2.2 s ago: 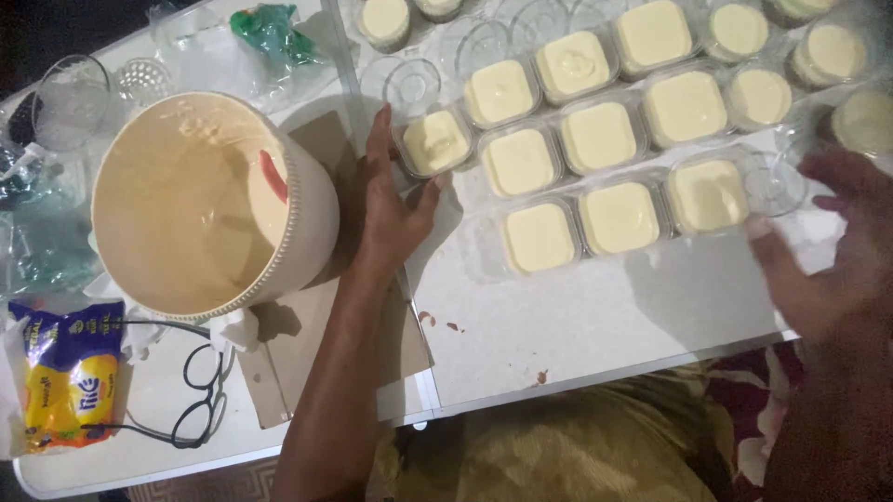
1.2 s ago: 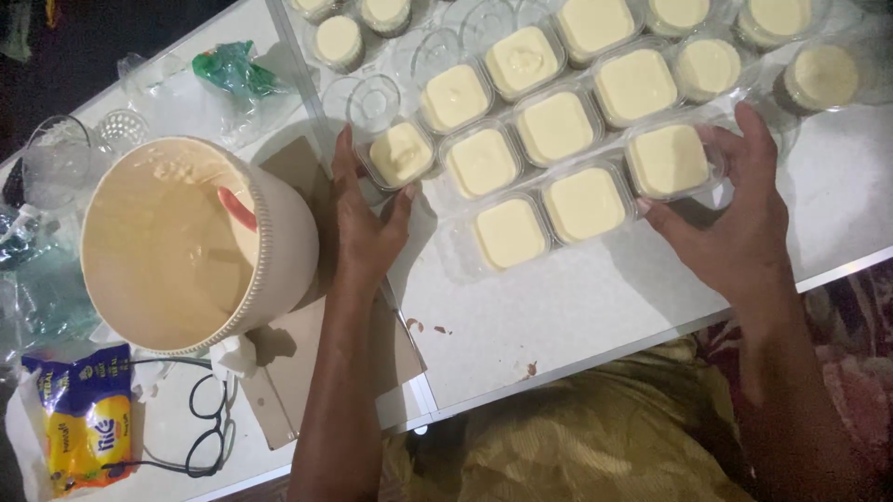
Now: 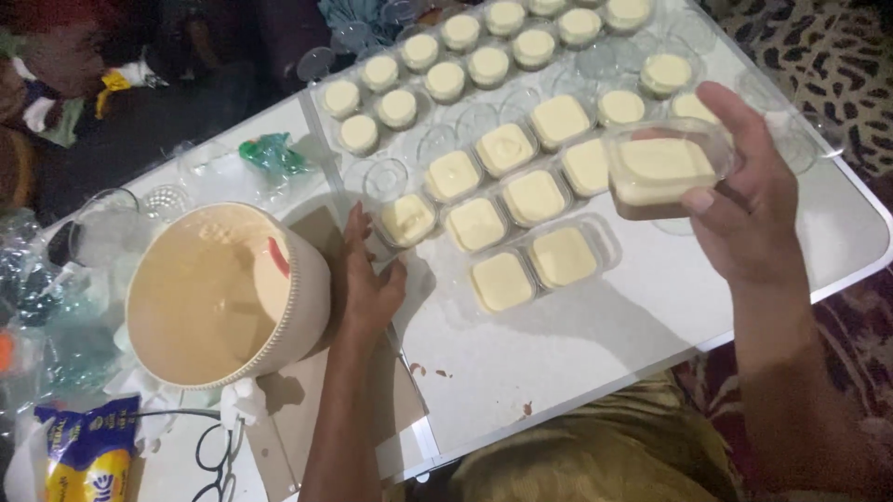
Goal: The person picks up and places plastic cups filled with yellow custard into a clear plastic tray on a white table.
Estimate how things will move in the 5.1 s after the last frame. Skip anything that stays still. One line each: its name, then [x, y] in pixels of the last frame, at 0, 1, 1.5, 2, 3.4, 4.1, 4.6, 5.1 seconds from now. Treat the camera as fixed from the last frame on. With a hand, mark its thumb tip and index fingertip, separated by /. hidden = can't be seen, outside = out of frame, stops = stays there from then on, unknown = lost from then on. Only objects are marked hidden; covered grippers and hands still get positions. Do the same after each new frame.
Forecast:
square plastic cup of custard: [663, 170] [691, 173] [757, 163] [738, 197] [654, 236] [648, 234] [640, 231] [640, 231]
right hand: [686, 197]/[704, 95] [758, 172]/[700, 92] [858, 152]/[768, 70] [844, 186]/[731, 100] [636, 268]/[716, 186] [643, 283]/[724, 212] [624, 311]/[639, 301] [595, 315]/[612, 307]

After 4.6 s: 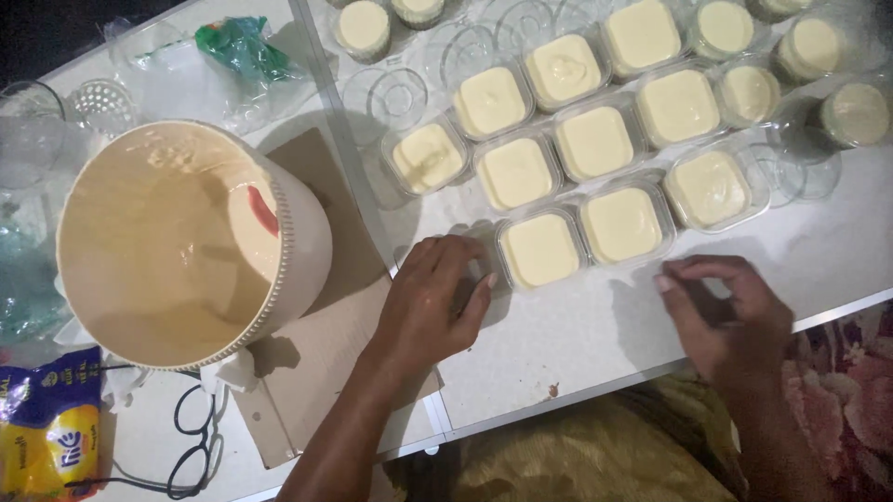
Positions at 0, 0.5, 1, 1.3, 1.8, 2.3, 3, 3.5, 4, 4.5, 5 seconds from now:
square plastic cup of custard: [541, 250] [542, 249] [543, 253] [542, 258] [488, 243] [463, 254] [467, 268] [482, 257] [494, 249] [499, 258] [513, 259]
left hand: [488, 280]/[483, 259] [527, 305]/[493, 232] [519, 297]/[501, 228] [522, 308]/[496, 227] [482, 286]/[426, 217] [459, 297]/[396, 216] [454, 318]/[416, 223] [456, 310]/[415, 213] [465, 300]/[421, 212] [468, 298]/[434, 227] [487, 315]/[449, 241]
right hand: [661, 277]/[680, 268] [627, 280]/[651, 274] [607, 283]/[682, 229] [606, 283]/[688, 215] [613, 282]/[694, 216] [632, 281]/[710, 231] [486, 314]/[509, 223] [510, 291]/[510, 228] [532, 271]/[512, 229] [543, 269]/[511, 228] [554, 268]/[512, 228]

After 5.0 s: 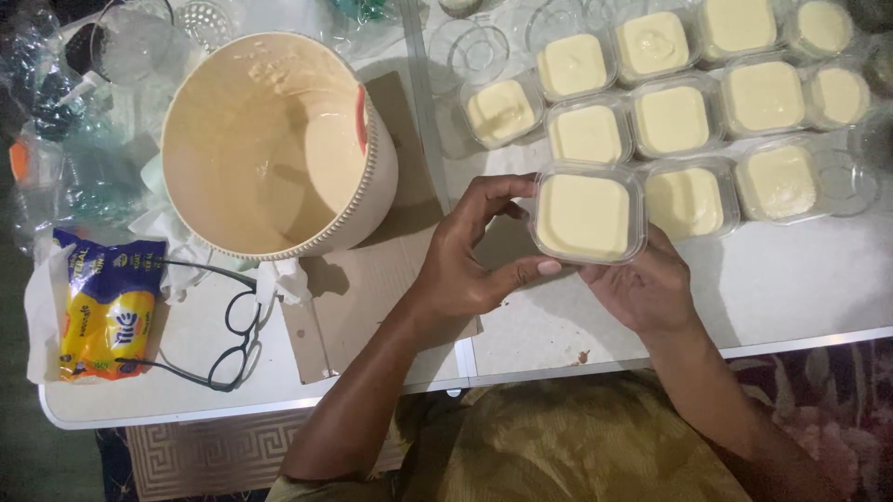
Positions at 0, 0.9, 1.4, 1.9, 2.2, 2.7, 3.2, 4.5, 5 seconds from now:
square plastic cup of custard: [586, 215] [580, 215] [583, 212] [573, 213] [572, 220] [570, 218] [562, 220] [573, 235] [584, 236]
left hand: [550, 266]/[526, 187] [556, 273]/[511, 161] [556, 265]/[513, 150] [554, 257]/[512, 150] [548, 258]/[512, 157] [540, 249]/[516, 164] [532, 249]/[516, 169] [554, 271]/[550, 197] [552, 273]/[558, 197]
right hand: [615, 240]/[579, 194] [599, 225]/[568, 189] [628, 213]/[594, 188] [632, 209]/[591, 186] [635, 207]/[591, 183] [628, 210]/[586, 171] [618, 208]/[575, 170] [644, 264]/[588, 236] [652, 327]/[618, 290]

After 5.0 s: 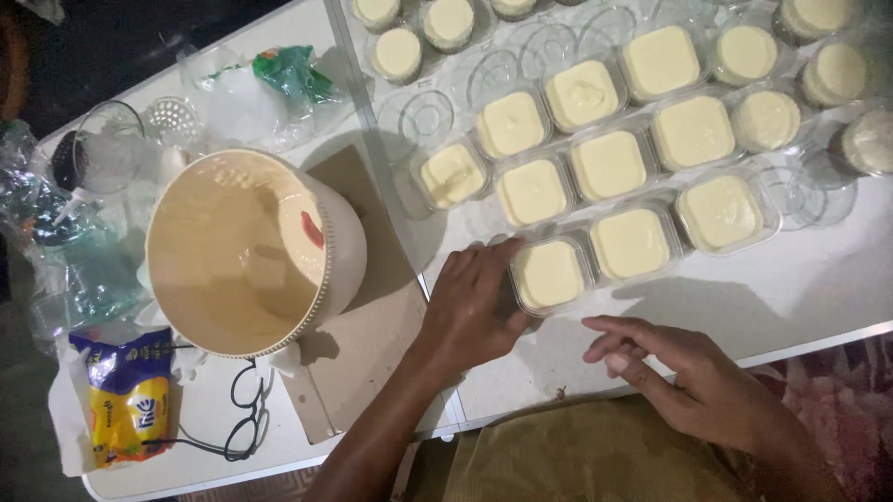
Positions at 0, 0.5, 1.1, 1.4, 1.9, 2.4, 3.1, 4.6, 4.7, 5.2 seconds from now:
square plastic cup of custard with a swirled top: [582, 95] [582, 95] [582, 95] [582, 95] [582, 95] [582, 95] [582, 95] [583, 78] stops
left hand: [524, 311]/[519, 242] [553, 330]/[513, 240] [487, 274]/[472, 294] [473, 267]/[475, 266] [457, 251]/[437, 229] [476, 210]/[412, 153] [471, 207]/[429, 154] [474, 212]/[425, 155] stops
right hand: [617, 362]/[584, 326] [639, 356]/[606, 320] [713, 303]/[698, 314] [789, 270]/[774, 260] [859, 258]/[812, 290] [838, 257]/[868, 233] [817, 222]/[851, 199] [589, 115]/outside [591, 109]/outside [618, 107]/outside

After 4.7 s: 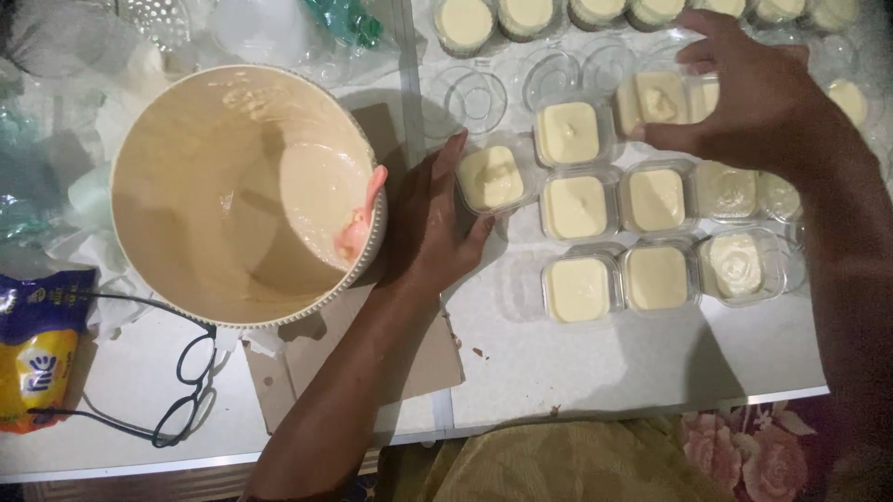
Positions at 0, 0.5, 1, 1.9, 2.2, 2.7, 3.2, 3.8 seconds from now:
right hand: [639, 139]/[677, 31] [671, 146]/[704, 14] [700, 135]/[714, 6] [644, 147]/[690, 12] [628, 155]/[667, 26] [624, 157]/[659, 39] [624, 166]/[667, 38] [629, 160]/[650, 31]

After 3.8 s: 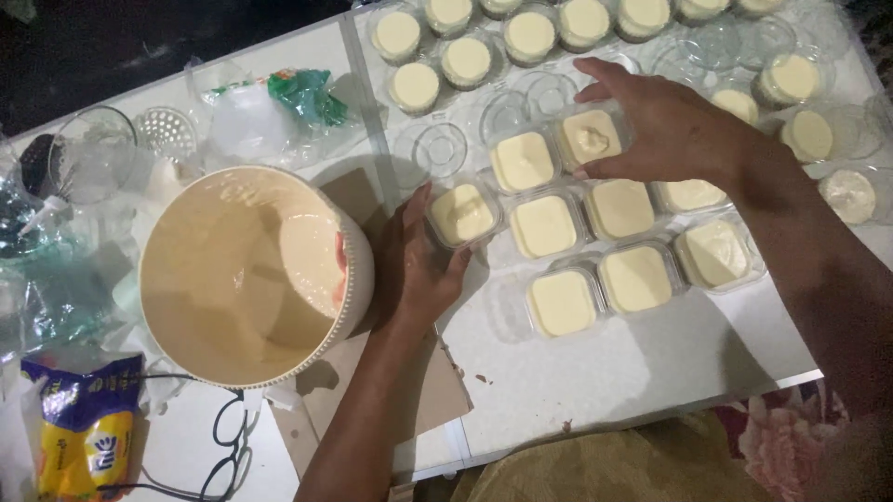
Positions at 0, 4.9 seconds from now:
small round plastic cup of custard: [414, 86] [482, 87]
left hand: [468, 244]/[427, 189] [450, 135]/[440, 129]

